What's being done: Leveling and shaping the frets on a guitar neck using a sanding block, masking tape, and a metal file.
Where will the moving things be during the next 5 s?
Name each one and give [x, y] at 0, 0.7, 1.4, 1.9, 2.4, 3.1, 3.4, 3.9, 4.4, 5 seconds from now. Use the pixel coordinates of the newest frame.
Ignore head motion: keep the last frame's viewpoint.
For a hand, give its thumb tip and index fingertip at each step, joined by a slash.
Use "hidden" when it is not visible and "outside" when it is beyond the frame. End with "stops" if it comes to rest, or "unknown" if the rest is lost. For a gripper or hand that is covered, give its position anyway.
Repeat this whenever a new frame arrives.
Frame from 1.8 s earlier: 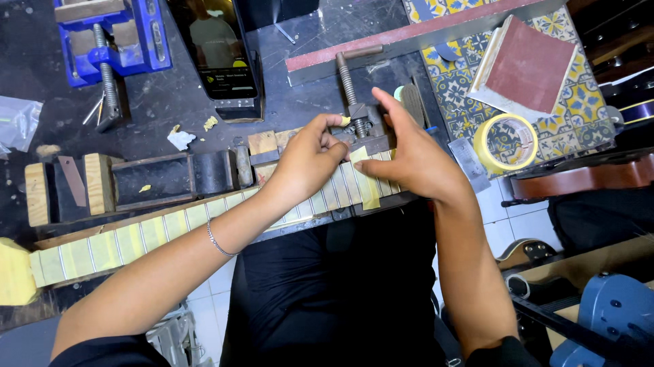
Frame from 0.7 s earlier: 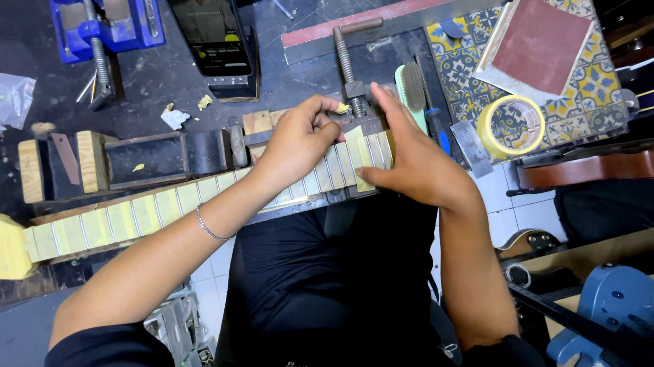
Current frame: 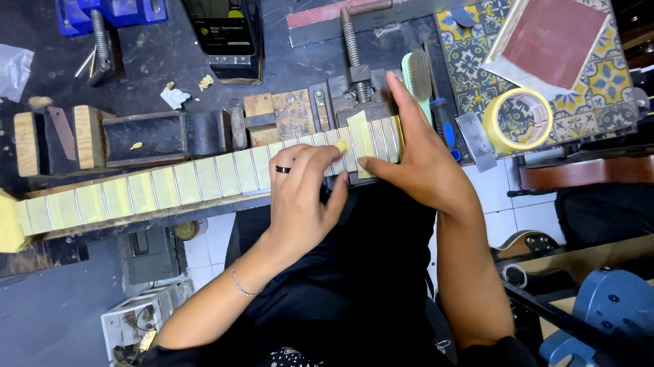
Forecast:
left hand: [341, 171]/[338, 154] [353, 170]/[348, 137] [350, 175]/[340, 135] [351, 173]/[341, 137] [345, 161]/[366, 154] [352, 178]/[374, 176] [360, 181]/[373, 171] [371, 182]/[382, 170] [369, 186]/[377, 176] [364, 185]/[374, 174]
right hand: [363, 163]/[390, 77] [364, 159]/[389, 69] [355, 134]/[382, 46] [362, 184]/[382, 84] [378, 168]/[401, 94] [383, 179]/[385, 160] [376, 177]/[379, 175] [380, 181]/[383, 179] [383, 184]/[383, 181] [385, 187]/[385, 183]

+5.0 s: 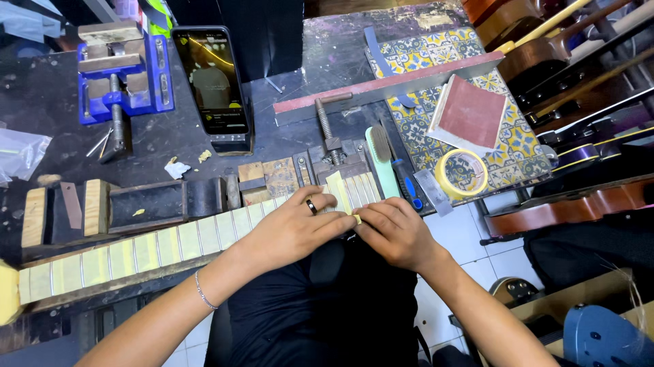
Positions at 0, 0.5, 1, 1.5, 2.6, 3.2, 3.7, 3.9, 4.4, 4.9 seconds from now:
left hand: [342, 227]/[349, 219] [339, 225]/[346, 215] [339, 225]/[348, 218] [337, 224]/[348, 215] [335, 221]/[345, 187] [329, 197]/[330, 161] [324, 175]/[344, 165] [325, 173]/[346, 164] [339, 169]/[348, 167] [332, 178]/[348, 145]
right hand: [359, 228]/[359, 227] [360, 230]/[357, 227] [360, 230]/[357, 227] [362, 229]/[356, 227] [359, 228]/[350, 223] [356, 227]/[350, 223] [355, 223]/[350, 220] [353, 223]/[348, 220] [356, 221]/[350, 219] [348, 226]/[350, 203]

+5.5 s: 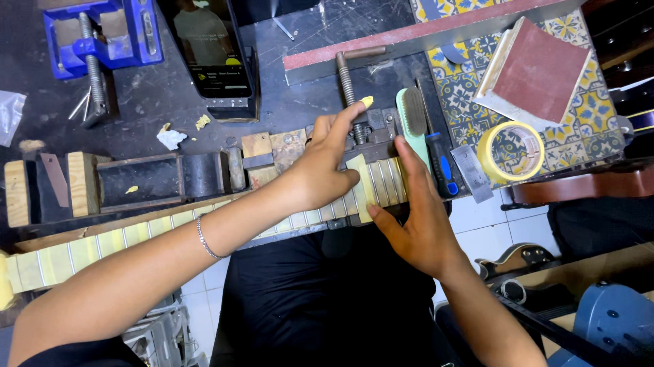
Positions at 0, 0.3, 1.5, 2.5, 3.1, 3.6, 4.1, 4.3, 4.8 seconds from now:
grey metal cutter blade: [289, 233] [289, 233] hidden hidden hidden [396, 244] [398, 191] [394, 184] [382, 178]
left hand: [349, 179]/[365, 109] [344, 171]/[368, 114] [330, 170]/[337, 124] [257, 257]/[273, 242] [314, 292]/[311, 281] [363, 227]/[360, 197] [369, 157]/[368, 139] [373, 171]/[366, 138] [366, 161]/[364, 130]
right hand: [374, 208]/[398, 141] [370, 203]/[392, 137] [362, 187]/[371, 102] [342, 256]/[334, 235] [333, 287]/[334, 278] [401, 251]/[397, 239] [411, 212]/[407, 192] [407, 202]/[402, 188] [394, 202]/[396, 173]

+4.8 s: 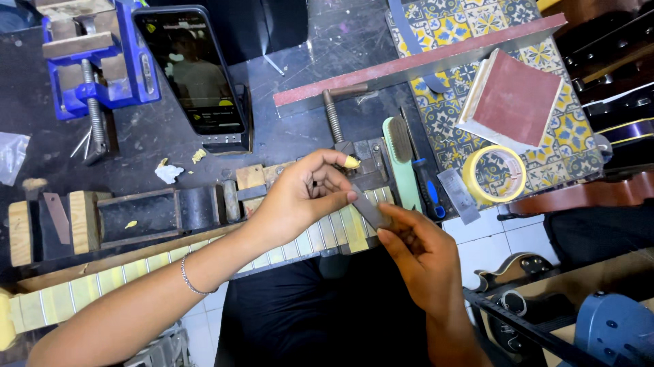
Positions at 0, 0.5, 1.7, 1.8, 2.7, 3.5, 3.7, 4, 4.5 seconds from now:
grey metal cutter blade: [369, 211] [349, 220] [363, 215] [359, 213] stops
left hand: [353, 196]/[350, 167] [344, 181]/[350, 162] [343, 195]/[339, 170] [343, 194]/[336, 172] [342, 193]/[332, 178] [342, 193]/[329, 181] [343, 193]/[330, 182] [342, 193]/[331, 182] [338, 188]/[328, 179]
right hand: [381, 233]/[382, 206] [388, 263]/[372, 219] [364, 229]/[366, 200] [362, 225]/[359, 199] stops

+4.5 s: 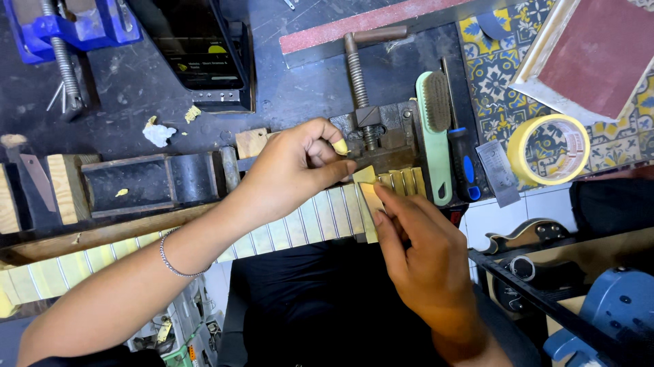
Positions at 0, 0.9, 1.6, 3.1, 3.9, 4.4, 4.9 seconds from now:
grey metal cutter blade: [374, 203] [376, 204] [376, 205] [382, 232] [367, 257] [388, 251] [385, 255]
left hand: [354, 167]/[341, 155] [357, 175]/[351, 158] [353, 173]/[349, 158] [356, 175]/[350, 158] [357, 176]/[349, 159] [361, 194]/[358, 174] [349, 244]/[349, 236]
right hand: [379, 215]/[378, 180] [381, 217]/[380, 184] [381, 217]/[380, 186] [389, 247]/[386, 217] [389, 281]/[375, 249] [398, 265]/[394, 237] [392, 267]/[386, 236]

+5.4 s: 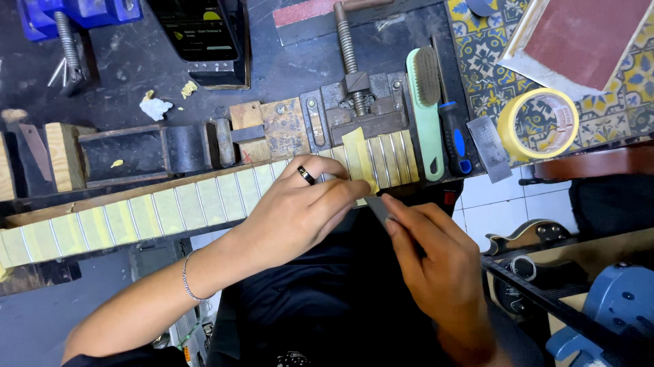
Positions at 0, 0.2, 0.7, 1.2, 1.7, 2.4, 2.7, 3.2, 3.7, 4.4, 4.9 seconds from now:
grey metal cutter blade: [381, 213] [382, 212] [379, 214] [392, 221] [381, 181] [369, 173] [373, 183] [381, 211] [385, 204] [380, 215] [378, 213]
left hand: [356, 196]/[365, 185] [351, 195]/[361, 182] [355, 193]/[363, 172] [351, 166]/[357, 142] [340, 189]/[342, 170] [327, 177]/[327, 160] [330, 176]/[329, 158] [357, 189]/[357, 169] [355, 174]/[357, 165] [352, 175]/[356, 164] [348, 179]/[353, 166]
right hand: [392, 224]/[387, 194] [394, 225]/[387, 195] [388, 227]/[382, 197] [395, 218]/[389, 204] [378, 202]/[387, 165] [372, 192]/[374, 156] [377, 203]/[376, 168] [388, 232]/[385, 197] [388, 224]/[390, 192] [381, 233]/[383, 200] [380, 234]/[382, 198]

